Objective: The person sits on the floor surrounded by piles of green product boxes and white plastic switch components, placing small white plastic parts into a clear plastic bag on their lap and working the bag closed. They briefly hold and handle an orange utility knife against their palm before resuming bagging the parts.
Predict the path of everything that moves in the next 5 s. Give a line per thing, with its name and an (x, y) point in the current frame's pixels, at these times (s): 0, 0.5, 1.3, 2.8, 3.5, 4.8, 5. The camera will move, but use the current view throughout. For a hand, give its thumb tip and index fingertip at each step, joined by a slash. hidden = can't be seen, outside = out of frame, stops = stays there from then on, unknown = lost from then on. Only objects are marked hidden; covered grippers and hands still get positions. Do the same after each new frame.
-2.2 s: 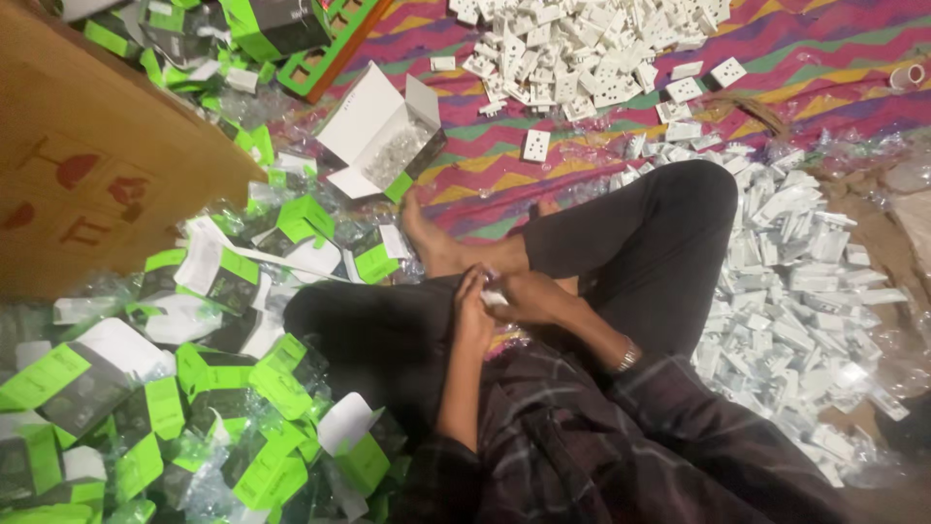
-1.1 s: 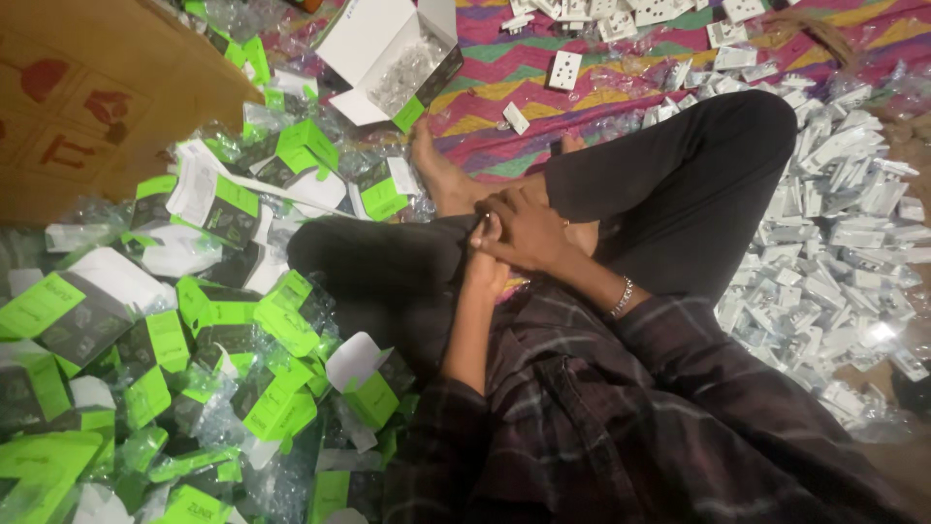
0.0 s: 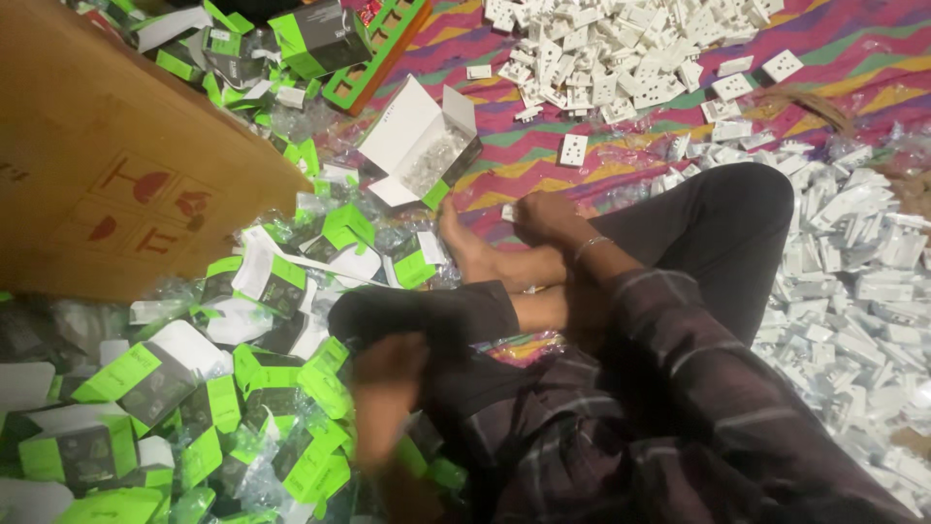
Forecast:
orange utility knife: hidden (817, 112) hidden hidden (539, 306) (538, 311) (542, 304)
white plastic switch: hidden hidden hidden (568, 323) (484, 317) (95, 516) (458, 300)
clear plastic bag: hidden hidden hidden (568, 323) (484, 317) (95, 516) (458, 300)
left hand: (404, 351)/(405, 352) (252, 395)/(219, 396) (176, 398)/(155, 393) (562, 281)/(579, 287) (455, 303)/(474, 301) (90, 483)/(125, 461) (435, 276)/(447, 283)
right hand: (516, 218)/(523, 217) (760, 133)/(764, 127) (777, 280)/(785, 276) (681, 263)/(676, 248) (561, 325)/(541, 307) (541, 319)/(530, 307) (543, 309)/(538, 295)

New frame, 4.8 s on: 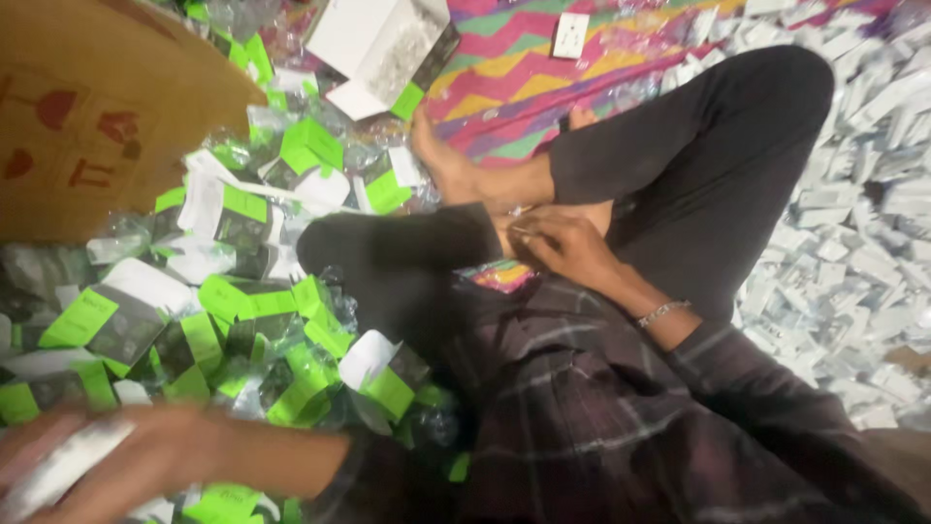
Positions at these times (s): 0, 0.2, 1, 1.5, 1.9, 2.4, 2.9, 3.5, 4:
orange utility knife: (527, 231) (532, 222) (547, 221) (540, 215) (539, 216) (546, 222) (547, 218) (539, 221) (560, 206)
white plastic switch: (65, 466) (439, 222) (529, 223) (526, 223) (527, 226) (534, 222) (535, 230) (533, 231) (537, 198)
clear plastic bag: (65, 466) (439, 222) (529, 223) (526, 223) (527, 226) (534, 222) (535, 227) (533, 228) (538, 196)
left hand: (53, 437)/(86, 413) (412, 196)/(426, 204) (514, 189)/(529, 201) (504, 190)/(528, 197) (502, 188)/(531, 200) (507, 193)/(530, 213) (499, 199)/(534, 209) (501, 192)/(530, 208) (547, 198)/(542, 186)
right hand: (530, 240)/(519, 226) (533, 228)/(528, 212) (534, 228)/(530, 215) (527, 224)/(535, 225) (529, 229)/(537, 232) (535, 232)/(547, 225) (538, 229)/(536, 229) (537, 239)/(542, 240) (552, 207)/(562, 209)

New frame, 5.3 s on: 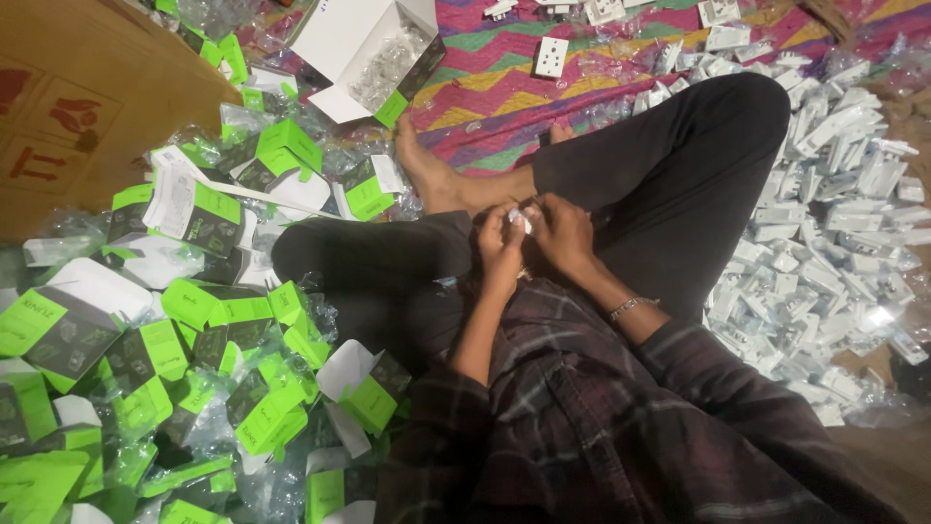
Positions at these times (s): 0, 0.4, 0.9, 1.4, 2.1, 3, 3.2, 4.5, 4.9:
white plastic switch: (519, 221) (524, 226) (533, 226) (506, 218) (536, 244) (515, 244) (506, 238) (524, 243) (510, 245)
clear plastic bag: (519, 220) (523, 221) (541, 212) (518, 216) (539, 210) (536, 204) (523, 212) hidden hidden
left hand: (518, 219)/(515, 205) (510, 218)/(516, 205) (534, 225)/(532, 200) (500, 212)/(496, 197) (533, 225)/(541, 207) (513, 221)/(531, 204) (501, 218)/(516, 201) (526, 224)/(533, 210) (516, 214)/(522, 198)
right hand: (531, 208)/(539, 207) (542, 197)/(540, 205) (561, 189)/(562, 199) (518, 226)/(516, 221) (554, 191)/(555, 203) (553, 190)/(562, 185) (534, 210)/(543, 203) (443, 362)/(445, 359) (508, 227)/(508, 219)

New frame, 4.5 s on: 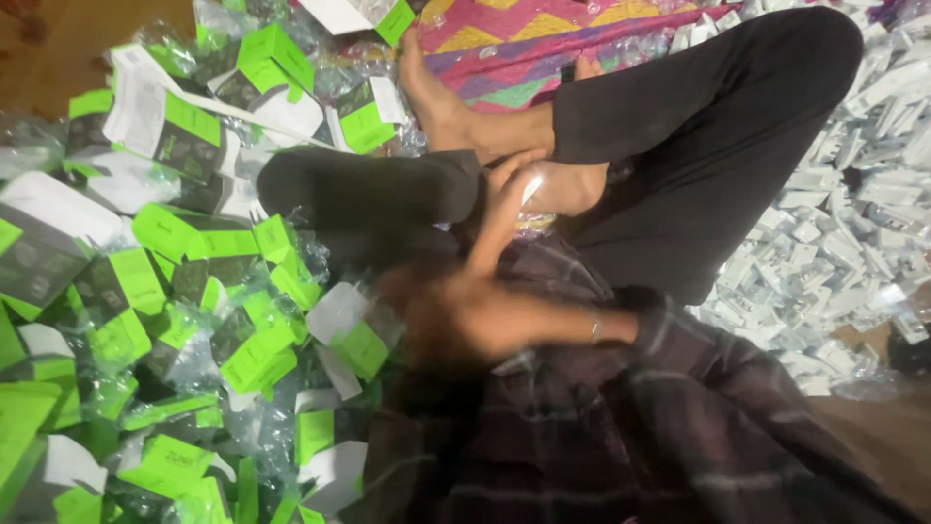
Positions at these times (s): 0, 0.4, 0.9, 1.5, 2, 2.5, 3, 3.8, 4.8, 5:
orange utility knife: hidden hidden (534, 170) (715, 164) hidden hidden hidden hidden hidden hidden
white plastic switch: (531, 188) (516, 190) (518, 184) (538, 179) (515, 162) hidden hidden hidden hidden hidden
white plastic switch: hidden hidden hidden hidden hidden hidden hidden hidden (900, 143) (647, 130)
clear plastic bag: hidden hidden hidden hidden hidden hidden hidden hidden (900, 143) (647, 130)
left hand: (536, 167)/(544, 153) (525, 155)/(534, 138) (517, 156)/(531, 143) (533, 155)/(550, 160) (493, 135)/(518, 136) (501, 146)/(531, 142) (508, 147)/(532, 146) (513, 143)/(536, 142) (511, 139)/(532, 136) (500, 142)/(518, 132)
right hand: (441, 308)/(442, 305) (518, 169)/(518, 159) (532, 183)/(527, 169) (709, 227)/(742, 196) (514, 181)/(508, 149) (775, 55)/(819, 14) (753, 185)/(789, 149) (771, 184)/(823, 127) (901, 116)/(894, 118) (651, 152)/(670, 122)

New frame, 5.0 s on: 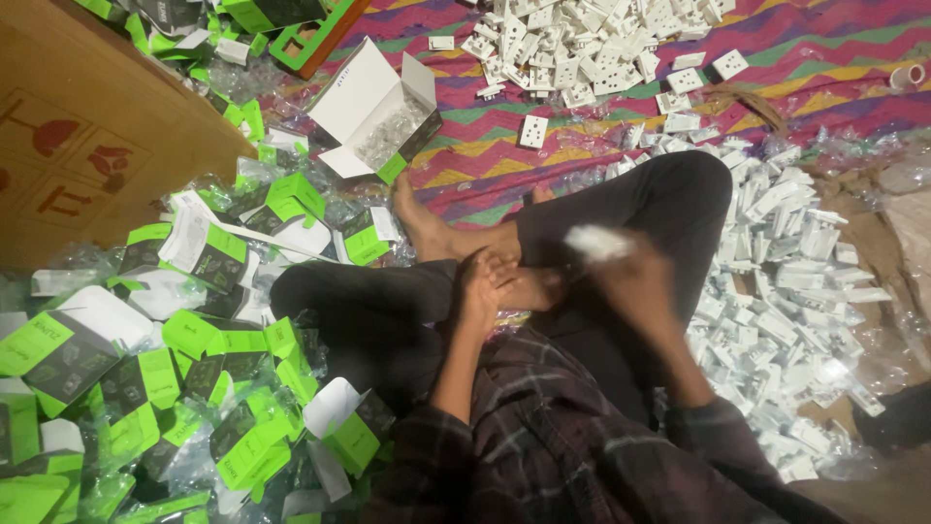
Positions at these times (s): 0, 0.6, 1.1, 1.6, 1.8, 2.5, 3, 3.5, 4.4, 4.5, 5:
orange utility knife: hidden (520, 284) (515, 293) (501, 286) (502, 280) (505, 282) (507, 273) (508, 261) hidden hidden hidden
white plastic switch: (596, 243) (491, 272) (499, 277) (459, 260) (485, 279) (489, 279) (498, 274) (494, 282) (500, 272) stops
clear plastic bag: (596, 243) (493, 274) (499, 277) (459, 260) (485, 279) (489, 279) (498, 274) (494, 282) (500, 272) stops
left hand: (479, 258)/(494, 249) (487, 260)/(488, 239) (498, 261)/(501, 247) (451, 258)/(452, 239) (480, 267)/(482, 252) (489, 273)/(485, 254) (503, 271)/(501, 262) (481, 269)/(495, 264) (498, 270)/(499, 260) (505, 272)/(501, 261) (495, 270)/(503, 267)
right hand: (602, 259)/(613, 236) (530, 294)/(512, 272) (521, 294)/(495, 268) (511, 299)/(505, 285) (494, 287)/(492, 280) (500, 284)/(502, 286) (504, 281)/(509, 280) (504, 274)/(508, 268) (499, 274)/(505, 263) (503, 270)/(504, 264) (508, 268)/(508, 263)

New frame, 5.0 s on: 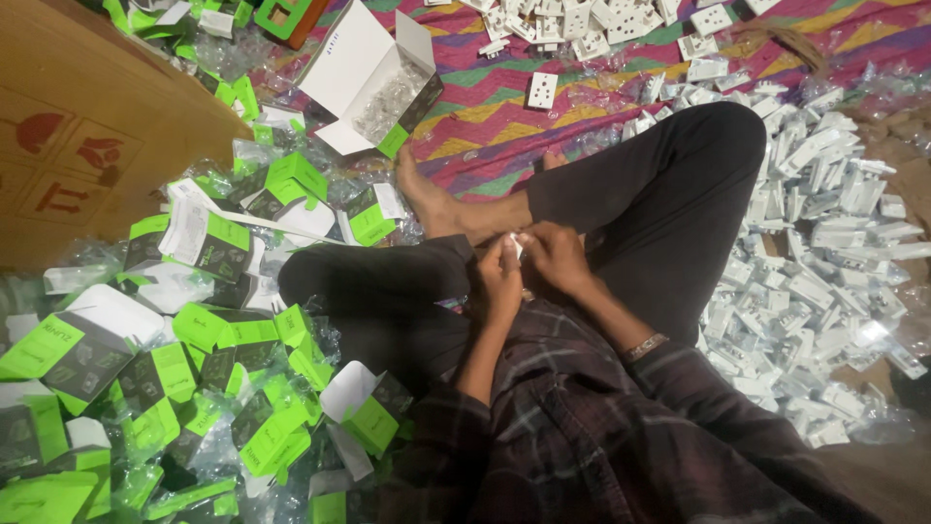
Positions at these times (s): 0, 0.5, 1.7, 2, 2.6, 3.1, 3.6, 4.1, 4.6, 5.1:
white plastic switch: (515, 246) (508, 246) (489, 259) (486, 253) (485, 251) (503, 252) (492, 242) stops
clear plastic bag: (515, 246) (517, 261) (509, 278) (508, 279) (499, 271) (515, 277) (514, 256) (515, 268) (525, 282) (533, 257)
left hand: (509, 241)/(517, 237) (521, 245)/(523, 238) (469, 237)/(485, 227) (462, 234)/(477, 223) (464, 232)/(479, 221) (486, 232)/(499, 224) (495, 228)/(508, 225) (502, 231)/(510, 229) (512, 231)/(511, 228) (504, 231)/(510, 231)
right hand: (523, 238)/(522, 232) (529, 231)/(531, 230) (518, 288)/(525, 281) (518, 288)/(522, 278) (509, 297)/(495, 281) (523, 278)/(524, 270) (516, 273)/(522, 256) (519, 278)/(515, 262) (518, 268)/(526, 271) (531, 243)/(537, 245)

